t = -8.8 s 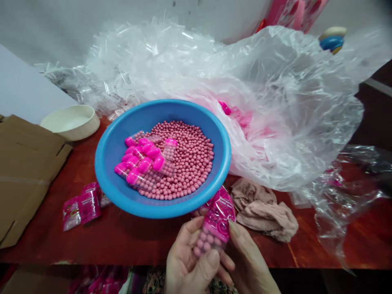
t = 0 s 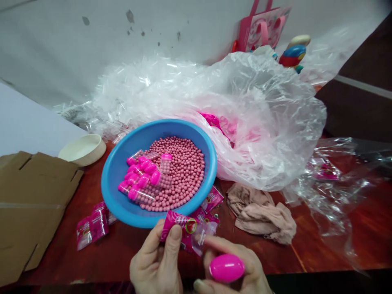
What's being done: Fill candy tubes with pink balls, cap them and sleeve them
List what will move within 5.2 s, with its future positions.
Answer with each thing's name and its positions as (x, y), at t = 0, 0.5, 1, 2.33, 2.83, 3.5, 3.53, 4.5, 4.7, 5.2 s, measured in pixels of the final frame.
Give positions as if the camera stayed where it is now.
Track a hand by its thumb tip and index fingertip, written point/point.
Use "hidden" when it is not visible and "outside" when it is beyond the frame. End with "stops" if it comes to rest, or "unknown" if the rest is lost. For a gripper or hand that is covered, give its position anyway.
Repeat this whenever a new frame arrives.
candy tube with pink cap: hidden (223, 282) (232, 257) (227, 262) (231, 261) (227, 254) (227, 253) (252, 230) (258, 224) (212, 218)
pink printed sleeve: (186, 232) (183, 247) (185, 246) (204, 246) (209, 245) (210, 241) (209, 241) (201, 234) (212, 252) (226, 261)
left hand: (177, 225)/(166, 221) (171, 230)/(180, 227) (175, 229)/(183, 230) (192, 228)/(202, 229) (197, 226)/(208, 229) (201, 224)/(213, 230) (200, 224)/(213, 230) (214, 238)/(219, 236) (227, 272)/(228, 252) (241, 278)/(222, 237)

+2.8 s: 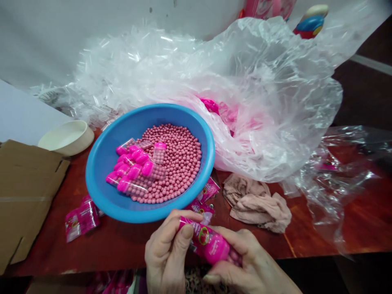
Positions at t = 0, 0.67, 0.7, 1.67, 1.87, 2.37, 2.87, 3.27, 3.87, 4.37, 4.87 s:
candy tube with pink cap: (225, 252) (221, 247) (221, 246) (251, 227) (260, 221) (207, 217) (199, 221) (206, 210) (211, 215) (208, 222) (212, 224)
pink printed sleeve: (203, 239) (204, 236) (203, 236) (195, 228) (207, 248) (220, 252) (213, 252) (212, 252) (206, 246) (207, 242) (204, 235)
left hand: (191, 222)/(202, 224) (195, 219)/(208, 226) (194, 219)/(207, 226) (209, 234)/(214, 230) (222, 271)/(223, 247) (235, 270)/(216, 228) (239, 284)/(241, 287) (235, 284)/(238, 278) (222, 262)/(229, 263) (212, 247)/(223, 241) (213, 240)/(219, 232)
right hand: (202, 278)/(204, 255) (201, 273)/(225, 267) (200, 272)/(224, 266) unknown

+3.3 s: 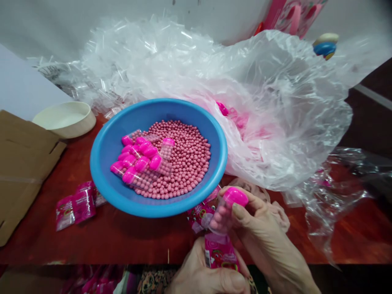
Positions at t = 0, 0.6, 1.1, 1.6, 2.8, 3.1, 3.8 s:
candy tube with pink cap: (227, 211) (223, 216) (221, 223) (220, 226) (215, 237) (207, 236) (208, 234)
pink printed sleeve: (220, 253) (215, 247) (213, 243) (212, 236) (209, 241) (203, 239) (210, 245)
left hand: (249, 287)/(246, 281) (234, 263)/(236, 265) (223, 248)/(226, 243) (221, 241)/(222, 234) (214, 242)/(217, 233) (212, 239)/(216, 233) (205, 228)/(206, 218)
right hand: (232, 206)/(226, 193) (220, 208)/(222, 203) (215, 215)/(217, 201) (216, 224)/(217, 205) (222, 233)/(213, 222) (212, 236)/(204, 220) (212, 232)/(215, 229)

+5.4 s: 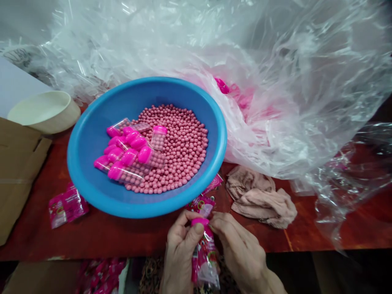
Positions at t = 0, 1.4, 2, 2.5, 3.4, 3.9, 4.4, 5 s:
candy tube with pink cap: (202, 241) (203, 242) (205, 241) (202, 245) (204, 240) (207, 249) (211, 257) (216, 271)
pink printed sleeve: (205, 257) (206, 255) (207, 252) (205, 256) (206, 244) (212, 257) (219, 264) (222, 276)
right hand: (218, 230)/(206, 230) (205, 246)/(191, 225) (204, 240)/(191, 229) (202, 245)/(189, 233) (215, 245)/(206, 241) (214, 249)/(209, 236) unknown

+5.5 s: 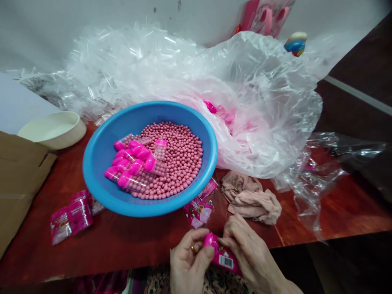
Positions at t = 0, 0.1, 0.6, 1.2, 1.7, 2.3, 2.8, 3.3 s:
candy tube with pink cap: (219, 254) (217, 251) (217, 261) (213, 259) (206, 253) (206, 253) (207, 238) (210, 235)
pink printed sleeve: (226, 259) (224, 258) (225, 273) (219, 273) (209, 264) (208, 263) (208, 249) (207, 242)
left hand: (213, 244)/(207, 231) (215, 248)/(208, 232) (208, 245)/(210, 239) (210, 244)/(204, 225) (200, 234)/(200, 230) (202, 231)/(201, 229) (211, 246)/(202, 226) (207, 242)/(211, 237)
right hand: (228, 233)/(229, 249) (228, 234)/(227, 249) (220, 246)/(213, 237) (220, 237)/(220, 253) (215, 234)/(210, 238) (216, 234)/(210, 244) (207, 244)/(201, 238) (217, 236)/(209, 224)

